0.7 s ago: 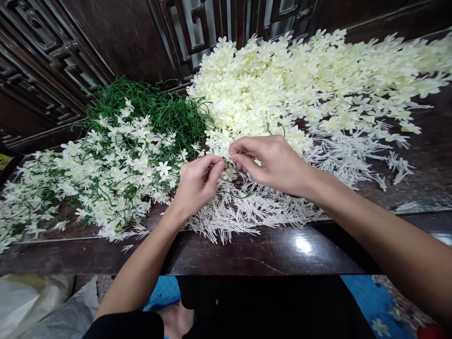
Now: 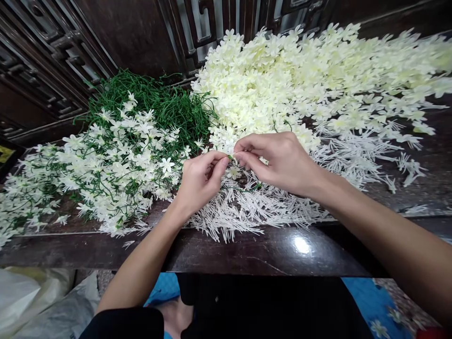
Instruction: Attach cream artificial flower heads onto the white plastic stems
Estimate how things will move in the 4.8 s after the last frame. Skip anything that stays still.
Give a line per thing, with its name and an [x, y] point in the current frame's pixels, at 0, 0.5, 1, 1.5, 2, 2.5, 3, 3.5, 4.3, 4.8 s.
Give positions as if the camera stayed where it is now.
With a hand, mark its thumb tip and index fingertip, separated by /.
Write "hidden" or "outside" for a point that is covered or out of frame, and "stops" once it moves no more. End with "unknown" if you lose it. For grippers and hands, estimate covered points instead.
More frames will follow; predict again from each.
green plastic stem: [230, 158] [229, 161] [229, 163] [231, 159] [226, 155] [229, 157] [191, 137] [191, 140] [197, 141] [204, 143]
cream flower head: [234, 156] [232, 156] [231, 157] [233, 154] [236, 151] [235, 156] [195, 125] [189, 128] [194, 129] [204, 133]
cream flower head: hidden hidden hidden hidden hidden hidden hidden [240, 148] [224, 151] [230, 158]
left hand: [229, 161]/[232, 166] [228, 163]/[232, 172] [228, 162]/[230, 171] [226, 161]/[234, 165] [224, 158]/[231, 156] [227, 159]/[231, 158] [203, 141]/[192, 135] [227, 157]/[228, 147] [224, 155]/[226, 151] [230, 159]/[233, 154]
right hand: [238, 155]/[233, 162] [237, 159]/[236, 169] [237, 161]/[236, 171] [236, 160]/[236, 163] [238, 163]/[228, 150] [238, 158]/[231, 162] [235, 184]/[233, 180] [247, 150]/[245, 157] [243, 178]/[248, 177] [253, 165]/[246, 167]

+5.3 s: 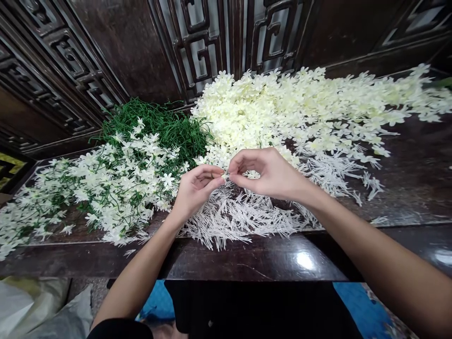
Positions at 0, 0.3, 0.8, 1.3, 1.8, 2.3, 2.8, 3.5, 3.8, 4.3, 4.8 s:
left hand: [226, 181]/[225, 174] [224, 180]/[226, 176] [225, 180]/[225, 174] [226, 181]/[220, 170] [223, 179]/[216, 171] [221, 176]/[222, 173] [221, 176]/[224, 177] [221, 177]/[224, 181] stops
right hand: [233, 181]/[229, 177] [229, 180]/[227, 176] [227, 183]/[225, 179] [229, 174]/[229, 178] [227, 171]/[229, 174] [230, 169]/[230, 175] [228, 175]/[227, 180] [226, 178]/[224, 184] stops

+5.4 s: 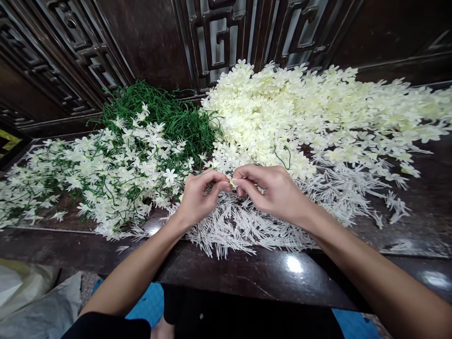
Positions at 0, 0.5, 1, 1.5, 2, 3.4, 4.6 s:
green plastic stem: [229, 180] [228, 175] [229, 175] [231, 174] [229, 177] [218, 169] [220, 171]
cream flower head: [233, 183] [236, 175] [236, 175] [236, 177] [233, 178] [230, 168] [236, 179]
left hand: [232, 184]/[234, 189] [229, 178]/[232, 179] [229, 178]/[232, 177] [229, 178]/[233, 178] [230, 179]/[232, 181] [224, 175]/[228, 174] [225, 181]/[231, 184]
right hand: [236, 184]/[233, 191] [236, 188]/[231, 177] [240, 183]/[235, 178] [241, 181]/[231, 186] [240, 182]/[224, 187] [239, 180]/[238, 172] [229, 188]/[232, 192]

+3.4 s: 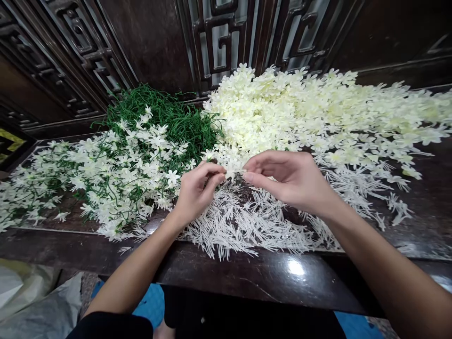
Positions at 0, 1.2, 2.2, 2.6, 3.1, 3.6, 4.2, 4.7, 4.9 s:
curved green plastic stem: [289, 153] [289, 153] [284, 137] [235, 176] [213, 163] [218, 179] hidden hidden hidden
cream flower head: [232, 169] [238, 180] hidden hidden hidden hidden hidden hidden hidden
cream flower head: hidden hidden hidden hidden hidden [234, 178] [225, 169] [223, 173] [225, 175]
left hand: [226, 176]/[230, 176] [227, 182]/[233, 185] [219, 171]/[225, 168] [231, 179]/[235, 169] [211, 165]/[214, 156] [236, 185]/[240, 178] [222, 171]/[226, 167] [221, 170]/[225, 173] [224, 174]/[227, 173]
right hand: [241, 181]/[240, 173] [231, 189]/[234, 193] [285, 151]/[281, 143] [237, 186]/[242, 183] [253, 171]/[243, 174] [234, 183]/[238, 176] [242, 199]/[234, 201] [244, 193]/[229, 184] [241, 193]/[231, 189]

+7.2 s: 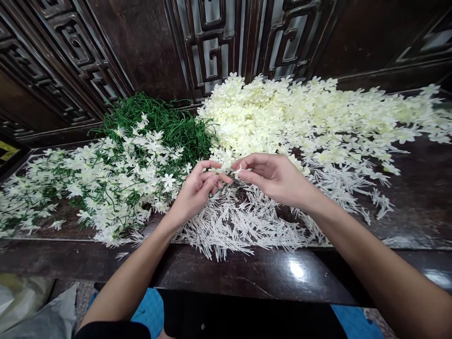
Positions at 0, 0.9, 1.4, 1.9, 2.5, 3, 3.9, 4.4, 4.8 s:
curved green plastic stem: [227, 174] [227, 178] [228, 178] [225, 179] [227, 181] [227, 182] [226, 184] [226, 185] [206, 168]
cream flower head: [239, 172] [232, 179] [232, 180] [230, 179] [231, 180] [230, 181] [230, 185] [230, 188] [215, 162]
left hand: [220, 176]/[225, 169] [227, 184]/[229, 186] [222, 183]/[231, 182] [224, 184]/[228, 187] [222, 184]/[228, 187] [223, 185]/[229, 190] [221, 185]/[232, 190] [217, 186]/[229, 191] [210, 170]/[213, 162]
right hand: [233, 177]/[235, 177] [231, 183]/[227, 186] [232, 183]/[229, 189] [232, 182]/[228, 187] [233, 184]/[229, 186] [234, 185]/[229, 190] [231, 189]/[228, 194] [230, 190]/[230, 197] [236, 168]/[242, 167]

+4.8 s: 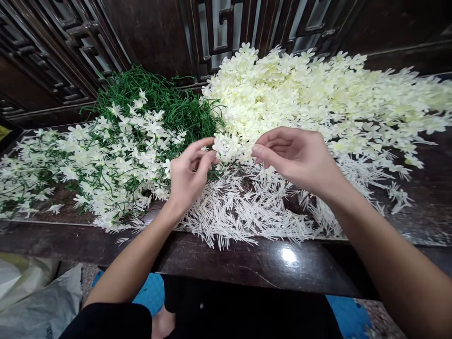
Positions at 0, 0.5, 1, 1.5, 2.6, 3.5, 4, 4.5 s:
curved green plastic stem: [211, 153] [200, 146] [207, 158] hidden hidden hidden hidden hidden
cream flower head: [221, 146] [202, 132] [212, 138] hidden hidden hidden hidden hidden
cream flower head: hidden hidden [246, 152] [238, 168] [230, 165] [237, 172] stops
white plastic stem: hidden hidden hidden hidden [255, 186] [242, 173] [241, 172] [240, 169]
left hand: [215, 155]/[219, 147] [205, 150]/[202, 144] [231, 168]/[233, 161] [235, 172]/[238, 167] [229, 168]/[232, 164] [238, 176]/[239, 171] [237, 178]/[239, 172] [237, 177]/[240, 168]
right hand: [246, 154]/[251, 153] [254, 168]/[243, 172] [251, 157]/[245, 157] [238, 170]/[239, 165] [259, 192]/[270, 200] [250, 179]/[243, 181] [246, 176]/[243, 173] [246, 174]/[250, 176]

